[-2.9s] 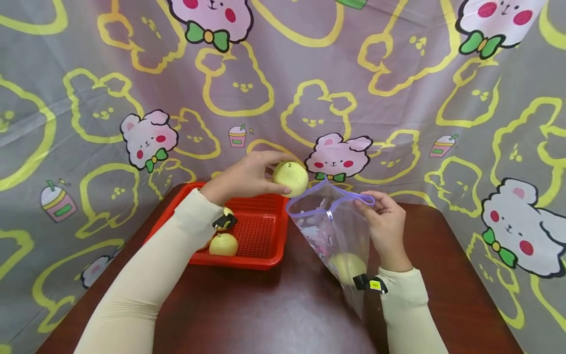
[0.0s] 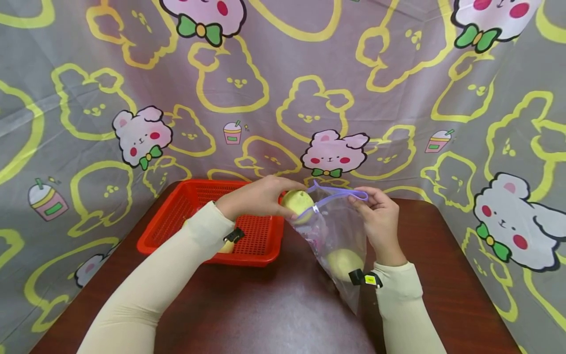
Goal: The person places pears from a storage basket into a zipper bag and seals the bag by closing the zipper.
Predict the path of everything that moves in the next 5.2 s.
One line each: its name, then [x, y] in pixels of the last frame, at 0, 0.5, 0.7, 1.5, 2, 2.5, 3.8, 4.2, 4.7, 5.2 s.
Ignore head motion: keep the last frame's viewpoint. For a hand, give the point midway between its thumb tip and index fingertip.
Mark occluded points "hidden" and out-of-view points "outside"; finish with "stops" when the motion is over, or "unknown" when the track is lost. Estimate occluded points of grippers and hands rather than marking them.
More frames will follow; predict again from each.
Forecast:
yellow pear: [298, 206] [299, 209] [304, 214] [322, 254] stops
left hand: [302, 205] [302, 208] [302, 209] [289, 206] [268, 205] [251, 202] [226, 212] [226, 217] stops

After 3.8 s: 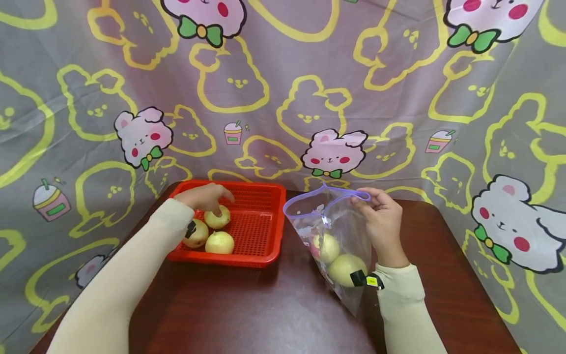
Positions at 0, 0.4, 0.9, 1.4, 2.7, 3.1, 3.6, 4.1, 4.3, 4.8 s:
yellow pear: [218, 217] [218, 217] [215, 216] [217, 217] [214, 213] [215, 208] [215, 206] [214, 204] [215, 201] [218, 198]
left hand: [228, 210] [228, 216] [228, 215] [225, 217] [221, 211] [220, 206] [219, 204] [218, 202] [219, 200] [221, 197]

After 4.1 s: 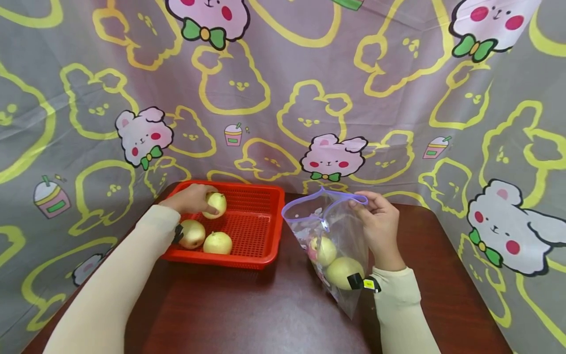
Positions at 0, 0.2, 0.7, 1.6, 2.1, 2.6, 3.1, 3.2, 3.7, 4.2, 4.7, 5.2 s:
yellow pear: [214, 205] [215, 203] [218, 200] [227, 195] [234, 194] [243, 196] [250, 196] [252, 195] [259, 194] [267, 195] [277, 194] [286, 194]
left hand: [217, 203] [218, 201] [221, 198] [230, 196] [240, 196] [246, 198] [253, 197] [255, 197] [263, 196] [270, 195] [280, 196] [288, 196]

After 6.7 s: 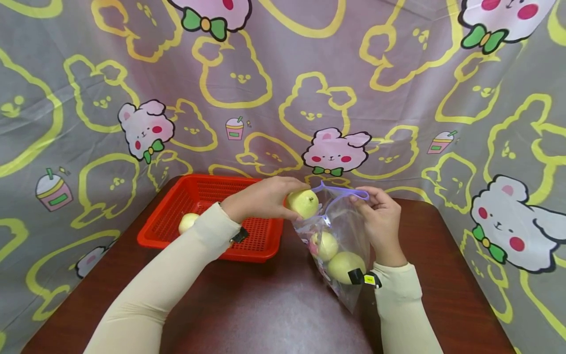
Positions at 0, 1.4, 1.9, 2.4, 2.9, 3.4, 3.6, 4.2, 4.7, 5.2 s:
yellow pear: [303, 203] [313, 227] stops
left hand: [306, 205] [304, 210] [301, 211] [285, 211] [272, 214] [260, 215] [256, 214] [243, 217] [235, 222] [228, 232]

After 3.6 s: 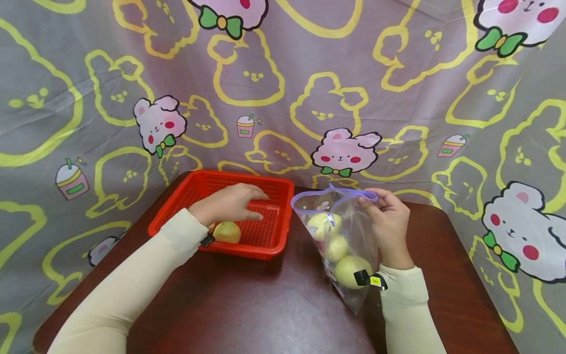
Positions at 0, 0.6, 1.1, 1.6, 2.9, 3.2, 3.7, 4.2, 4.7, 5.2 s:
yellow pear: [227, 233] [227, 233] [227, 233] [227, 233] [228, 231] [228, 229] [229, 225] [229, 219] [235, 211] [247, 202]
left hand: [265, 211] [252, 214] [244, 218] [237, 228] [231, 233] [232, 228] [234, 226] [235, 220] [240, 213] [251, 203]

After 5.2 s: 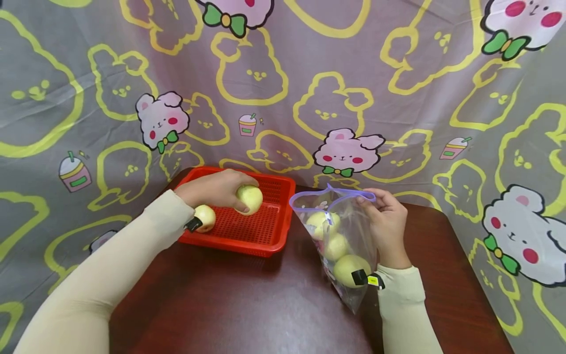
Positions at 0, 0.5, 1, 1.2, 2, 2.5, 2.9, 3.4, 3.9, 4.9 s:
yellow pear: [249, 199] [264, 191] [269, 188] [273, 187] [299, 192] [313, 199] [323, 204] [328, 208] [328, 213] [321, 224]
left hand: [253, 201] [267, 194] [273, 190] [277, 188] [303, 191] [319, 199] [330, 203] [338, 197] [339, 200] [300, 192]

